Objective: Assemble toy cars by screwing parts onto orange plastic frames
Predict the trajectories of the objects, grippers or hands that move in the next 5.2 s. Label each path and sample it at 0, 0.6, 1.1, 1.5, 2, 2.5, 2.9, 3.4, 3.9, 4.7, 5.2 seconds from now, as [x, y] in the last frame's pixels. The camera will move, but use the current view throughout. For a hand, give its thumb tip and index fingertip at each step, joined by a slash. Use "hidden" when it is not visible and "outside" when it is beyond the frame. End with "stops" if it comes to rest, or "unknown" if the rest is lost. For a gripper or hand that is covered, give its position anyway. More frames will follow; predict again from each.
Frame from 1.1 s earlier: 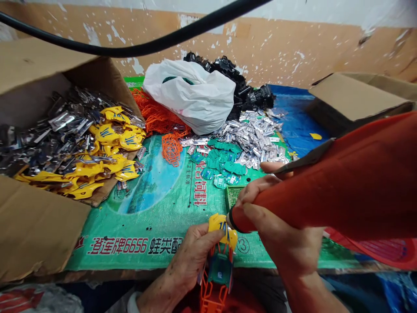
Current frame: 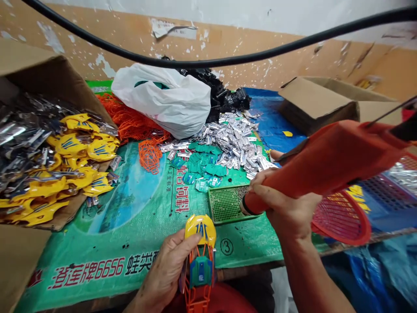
yellow and orange toy car: [200, 263] [200, 261] [200, 260] [200, 262] [198, 264] [196, 263] [194, 264] [191, 265] [192, 265] [197, 266] [199, 263]
orange electric screwdriver: [323, 170] [311, 174] [311, 176] [330, 172] [292, 200] [282, 199] [279, 204] [273, 215] [272, 220] [279, 216] [313, 191]
left hand: [204, 233]/[208, 236] [205, 235]/[208, 235] [204, 233]/[205, 235] [207, 231]/[209, 237] [204, 229]/[206, 232] [203, 227]/[206, 232] [202, 229]/[201, 236] [198, 230]/[196, 237] [199, 229]/[198, 235] [204, 229]/[206, 235] [203, 230]/[205, 235]
right hand: [252, 183]/[268, 176] [251, 188]/[266, 191] [249, 190]/[262, 185] [261, 186]/[280, 171] [237, 220]/[254, 167] [229, 219]/[250, 170] [229, 225]/[246, 172] [239, 240]/[243, 175] [250, 232]/[243, 178] [221, 231]/[235, 188] unknown

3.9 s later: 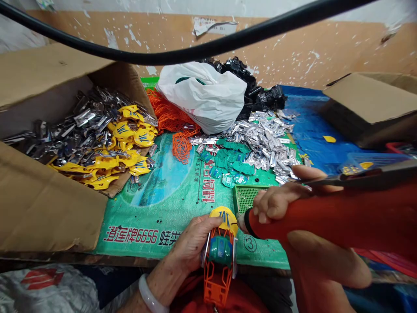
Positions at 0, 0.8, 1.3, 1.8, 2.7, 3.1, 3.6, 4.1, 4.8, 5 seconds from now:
yellow and orange toy car: [220, 249] [224, 251] [226, 249] [224, 248] [224, 249] [227, 252] [229, 257] [231, 259] stops
orange electric screwdriver: [339, 213] [344, 212] [386, 195] outside [397, 186] [397, 190] outside [351, 210] [332, 210] [330, 216]
left hand: [228, 218]/[226, 223] [233, 220]/[233, 226] [232, 220]/[231, 226] [231, 222]/[233, 229] [230, 225]/[232, 230] [235, 228]/[236, 232] [234, 233]/[239, 238] [239, 236]/[241, 236] stops
right hand: [309, 221]/[301, 170] [269, 218]/[286, 181] unknown

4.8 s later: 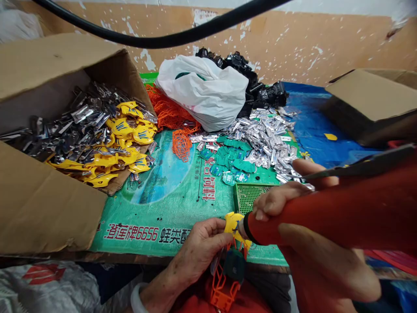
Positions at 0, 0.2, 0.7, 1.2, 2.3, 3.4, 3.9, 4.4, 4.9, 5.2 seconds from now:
yellow and orange toy car: [232, 259] [231, 259] [231, 260] [231, 260] [229, 260] [260, 280] [223, 273] [211, 267] [198, 248] [148, 280]
orange electric screwdriver: [339, 207] [339, 213] [342, 216] [342, 216] [353, 209] [303, 112] stops
left hand: [241, 235]/[239, 233] [239, 233]/[238, 234] [238, 236]/[238, 235] [238, 234]/[238, 235] [234, 233]/[233, 234] [260, 263]/[249, 240] [217, 277]/[220, 238] [206, 259]/[209, 240] [191, 280]/[188, 227] outside/[141, 250]
right hand: [273, 216]/[307, 170] [270, 220]/[298, 169] [278, 223]/[296, 172] [274, 223]/[293, 175] [260, 222]/[282, 182] [274, 231]/[262, 193] [244, 236]/[237, 220] [231, 243]/[227, 229] [215, 241]/[209, 223] [182, 246]/[180, 225]

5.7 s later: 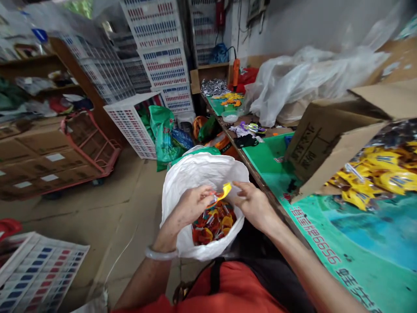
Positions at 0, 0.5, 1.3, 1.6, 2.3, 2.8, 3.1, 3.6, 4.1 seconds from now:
orange plastic car frame: outside outside outside outside outside outside [413, 291] [375, 272] outside
left hand: [211, 197]/[215, 192] [333, 250]/[344, 255] outside outside outside outside [401, 292]/outside [358, 270]/[378, 251] outside
right hand: [233, 197]/[229, 184] [352, 246]/[339, 234] outside outside outside outside outside outside outside

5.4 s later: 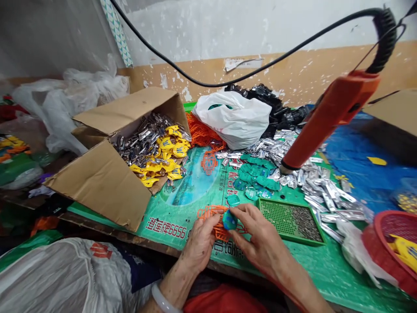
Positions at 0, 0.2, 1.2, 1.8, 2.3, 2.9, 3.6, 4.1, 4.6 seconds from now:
orange plastic car frame: [216, 223] [215, 223] [218, 225] [218, 227] [221, 229] stops
teal plastic car canopy: [229, 220] [227, 220] [229, 225] [229, 227] [233, 228] [232, 228] [229, 231] [237, 227] [233, 228]
left hand: [222, 212]/[230, 209] [222, 213]/[232, 208] [223, 217]/[230, 216] [223, 217]/[232, 216] [224, 217]/[233, 218] stops
right hand: [232, 228]/[226, 213] [228, 229]/[222, 214] [230, 233]/[225, 220] [231, 235]/[225, 224] [235, 233]/[230, 219] [231, 235]/[228, 219] [230, 236]/[226, 223] [236, 233]/[232, 222] [231, 235]/[228, 220]

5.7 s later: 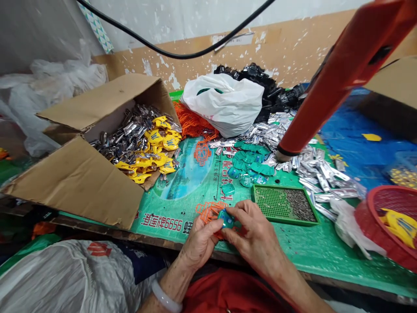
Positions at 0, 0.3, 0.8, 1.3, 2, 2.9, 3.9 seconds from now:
orange electric screwdriver: [339, 80] [339, 80] [339, 80] [339, 80] [339, 80] [410, 124] [394, 157]
orange plastic car frame: [214, 218] [213, 218] [212, 218] [213, 216] [230, 210] [237, 217] [243, 224]
teal plastic car canopy: [226, 218] [225, 219] [223, 220] [222, 220] [235, 209] [241, 217] [247, 224]
left hand: [227, 219]/[229, 209] [229, 224]/[228, 209] [227, 222]/[227, 211] [227, 222]/[227, 209] [241, 209]/[238, 200] [246, 219]/[247, 213] [253, 224]/[251, 222]
right hand: [225, 226]/[222, 213] [225, 227]/[222, 214] [224, 226]/[222, 217] [223, 227]/[221, 213] [254, 216]/[257, 198] [306, 162]/[316, 159] [307, 177]/[317, 182]

